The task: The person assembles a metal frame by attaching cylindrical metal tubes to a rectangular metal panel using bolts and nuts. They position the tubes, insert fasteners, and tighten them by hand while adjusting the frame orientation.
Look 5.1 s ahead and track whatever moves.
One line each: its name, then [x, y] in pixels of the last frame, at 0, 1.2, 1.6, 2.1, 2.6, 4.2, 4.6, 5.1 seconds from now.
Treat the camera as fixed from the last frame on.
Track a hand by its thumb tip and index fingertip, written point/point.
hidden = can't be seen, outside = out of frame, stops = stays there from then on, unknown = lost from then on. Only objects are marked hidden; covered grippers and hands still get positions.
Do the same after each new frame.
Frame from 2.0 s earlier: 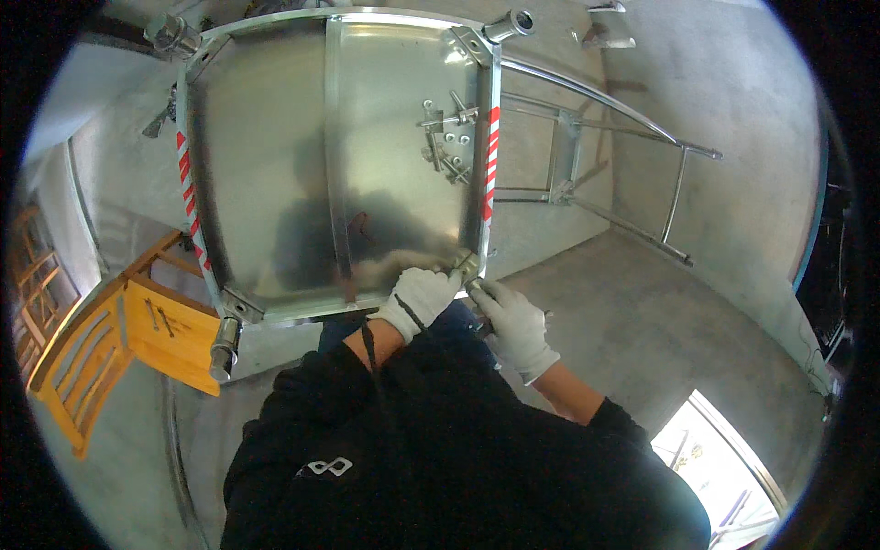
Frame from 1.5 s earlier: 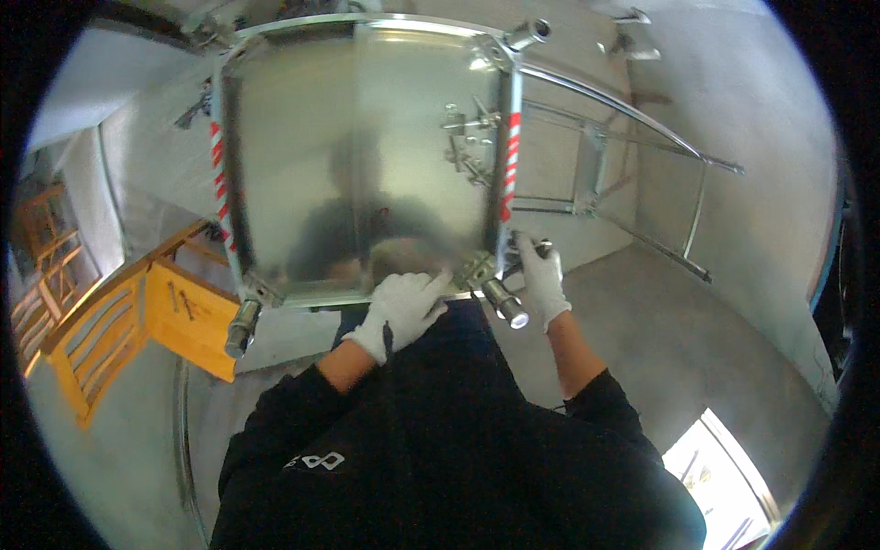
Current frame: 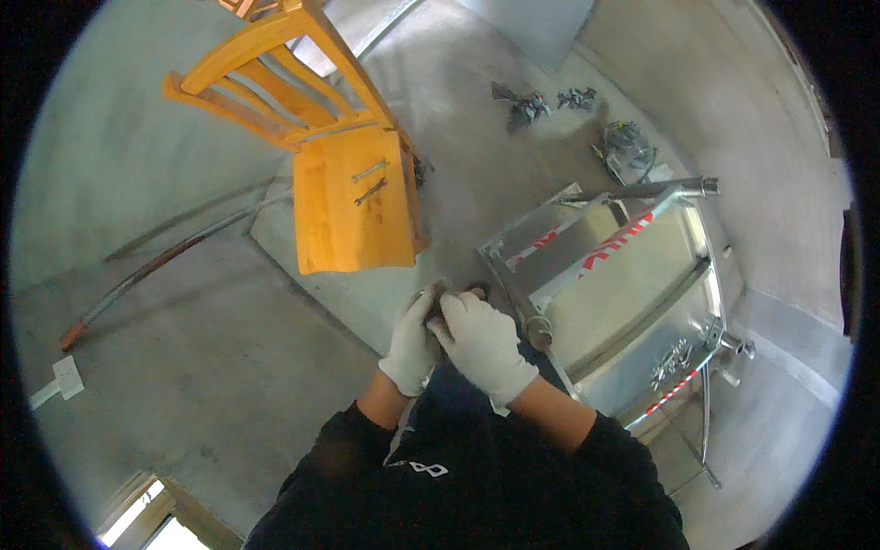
metal frame with panels and tubes: [639, 309] [639, 309] [639, 309] [639, 309] [639, 309] [639, 309] [639, 309] [621, 315]
long dark wrench: [436, 313] [342, 208] [343, 216] stops
left hand: [425, 288]/[442, 283] [332, 201]/[325, 198] [490, 301]/[499, 309] [497, 290]/[516, 295] [499, 294]/[508, 295] [541, 393]/[531, 386] [579, 304]/[579, 272] [601, 247]/[585, 230]
right hand: [437, 325]/[448, 313] [624, 369]/[628, 358] [597, 359]/[600, 351] [521, 291]/[539, 293] [519, 291]/[534, 292] [548, 315]/[550, 315] [660, 292]/[672, 271] [683, 359]/[668, 361]

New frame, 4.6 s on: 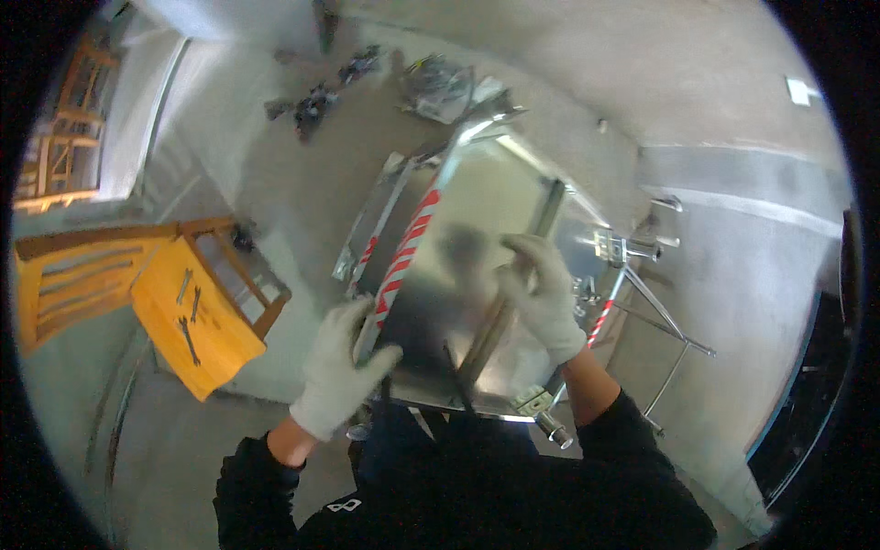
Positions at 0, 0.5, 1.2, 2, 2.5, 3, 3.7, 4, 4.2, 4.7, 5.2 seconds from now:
metal frame with panels and tubes: [495, 275] [510, 284] [504, 284] [493, 286] [488, 280] [489, 283] [493, 282] [501, 287] [509, 292] stops
left hand: [393, 353]/[377, 316] [411, 250]/[388, 236] [388, 238]/[367, 234] [374, 259]/[350, 270] [365, 256]/[346, 264] [370, 290]/[356, 289] [359, 336]/[356, 320] [357, 365]/[343, 338] [366, 390]/[360, 363] [376, 392]/[368, 382] [368, 389]/[372, 385]
right hand: [504, 275]/[509, 241] [599, 285]/[583, 291] [590, 286]/[579, 297] [565, 356]/[540, 360] [558, 355]/[539, 363] [550, 357]/[537, 361] [534, 401]/[530, 398] [536, 424]/[541, 416] [538, 421]/[544, 413] [535, 427]/[549, 412] [538, 412]/[547, 406]

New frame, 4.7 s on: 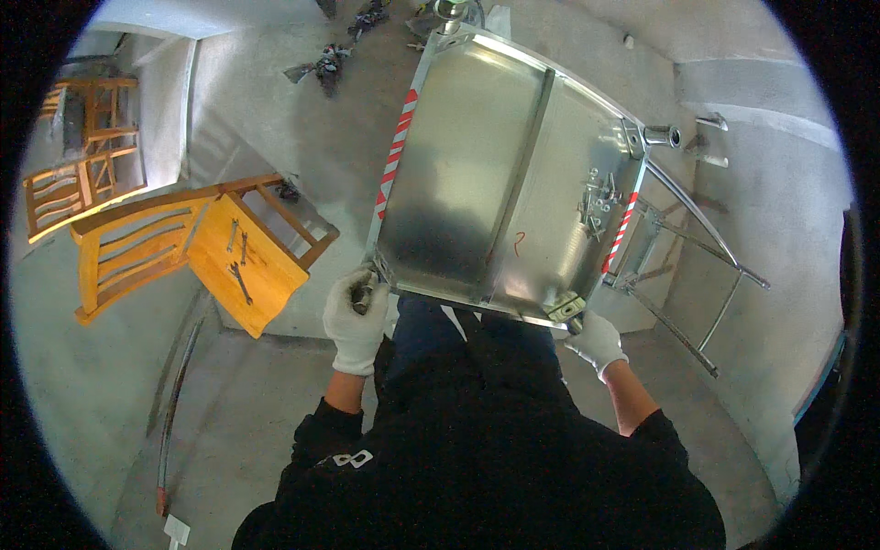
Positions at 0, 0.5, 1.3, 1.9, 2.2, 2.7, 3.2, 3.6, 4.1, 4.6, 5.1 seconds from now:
metal frame with panels and tubes: [512, 179] [511, 182] [487, 177] [497, 177] stops
bunch of bolts and nuts: [597, 203] [597, 203] [597, 203] [597, 203] [593, 217] [578, 223] [559, 171] [203, 207] [219, 274] [218, 270] [216, 265]
left hand: [377, 288]/[368, 277] [371, 286]/[374, 282] [334, 248]/[337, 234] [550, 248]/[567, 180] [586, 241]/[616, 191] [573, 236]/[584, 226] [574, 165]/[571, 172] [192, 193]/[211, 176] [216, 268]/[220, 269] [218, 267]/[216, 271] [202, 279]/[200, 277]
right hand: [568, 339]/[582, 323] [568, 321]/[579, 316] [579, 244]/[563, 239] [609, 225]/[591, 220] [608, 230]/[590, 228] [607, 229]/[589, 227] [611, 228]/[592, 233] [627, 227]/[613, 220] [652, 229]/[640, 225] [663, 229]/[653, 229] [642, 231]/[629, 234]

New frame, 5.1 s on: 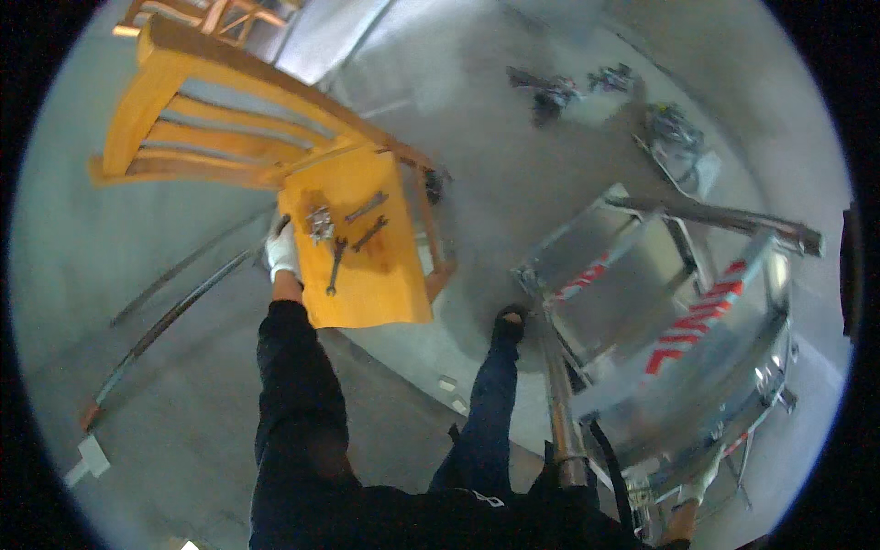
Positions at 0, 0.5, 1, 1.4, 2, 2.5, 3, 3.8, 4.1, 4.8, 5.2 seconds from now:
short dark wrench: [369, 234] [369, 234] [369, 234] [369, 233] [384, 251] [386, 262] [386, 262] [386, 262] [386, 262] [389, 251] [390, 263]
single steel bolt: hidden hidden hidden hidden hidden hidden [327, 252] [557, 479] [548, 492] [522, 487] [507, 483]
left hand: [289, 223]/[286, 216] [507, 305]/[506, 291] [473, 319]/[471, 307] [368, 251]/[354, 236] [380, 265]/[371, 260] [351, 267]/[332, 256] [333, 255]/[324, 258] [549, 492]/[555, 486] [530, 483]/[534, 470] [397, 249]/[381, 239] [371, 219]/[364, 205]
right hand: [721, 443]/[708, 438] [714, 440]/[703, 439] [718, 440]/[709, 437] [719, 435]/[714, 430] [727, 440]/[717, 439] [726, 445]/[718, 439] [723, 447]/[720, 444] [589, 503]/[598, 480] [581, 492]/[568, 483] [545, 474]/[533, 471] [533, 471]/[520, 469]

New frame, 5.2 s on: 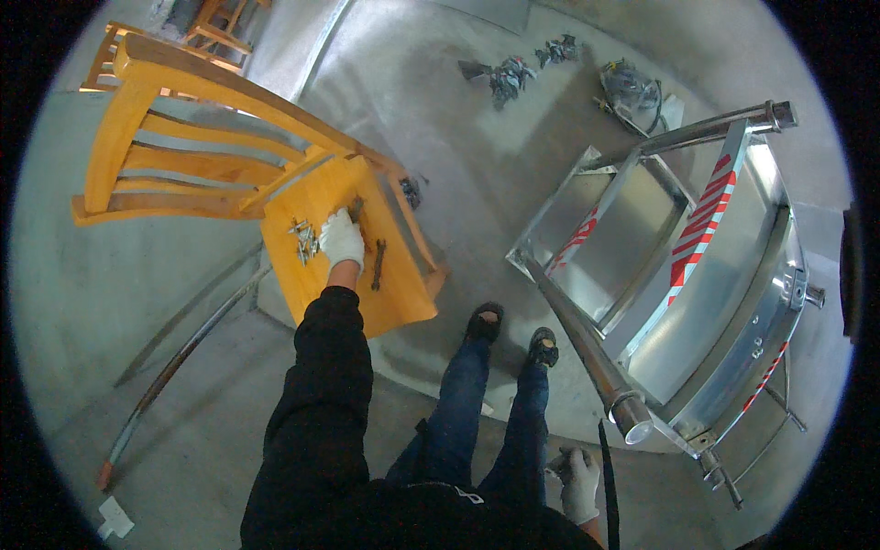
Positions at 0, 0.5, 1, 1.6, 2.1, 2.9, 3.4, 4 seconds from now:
long dark wrench: [334, 256] [355, 241] [332, 279] [421, 364] [607, 505] [641, 392] [642, 381] [645, 361]
single steel bolt: [555, 469] [566, 472] [572, 469] [560, 474] [582, 473] [647, 389] [639, 367] [659, 379]
left hand: [354, 229]/[344, 217] [357, 241]/[345, 225] [333, 290]/[318, 283] [406, 360]/[402, 349] [582, 485]/[577, 474] [626, 349]/[621, 345] [632, 342]/[637, 332] [650, 318]/[653, 311]
right hand: [579, 449]/[565, 451] [586, 453]/[575, 454] [589, 456]/[578, 456] [572, 469]/[563, 463] [590, 477]/[579, 469] [647, 397]/[645, 384] [646, 373]/[642, 360] [670, 381]/[665, 368]

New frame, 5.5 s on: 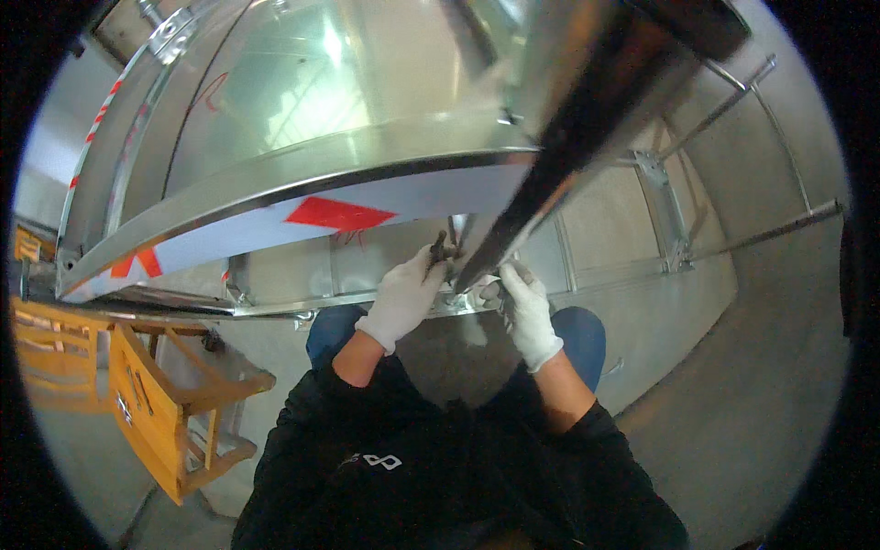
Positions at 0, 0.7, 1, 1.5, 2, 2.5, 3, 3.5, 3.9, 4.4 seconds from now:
long dark wrench: [437, 253] [422, 294] [404, 291] [405, 291] [380, 287] [382, 285] [387, 288] [398, 287] stops
single steel bolt: [492, 279] [465, 298] [459, 303] [452, 300] stops
left hand: [440, 266]/[438, 256] [442, 294]/[435, 274] [427, 297]/[419, 276] [427, 297]/[415, 272] [430, 298]/[415, 281] [429, 298]/[417, 284] [433, 300]/[423, 284] [444, 301]/[428, 285] [449, 302]/[431, 284] [449, 301]/[434, 280]
right hand: [506, 267]/[492, 265] [474, 301]/[464, 299] [469, 306]/[454, 303] [460, 306]/[455, 303] [464, 304]/[453, 306] [463, 299]/[451, 304] [464, 295]/[448, 297] [465, 295]/[449, 296] [460, 296]/[449, 296] [448, 306]/[441, 300]

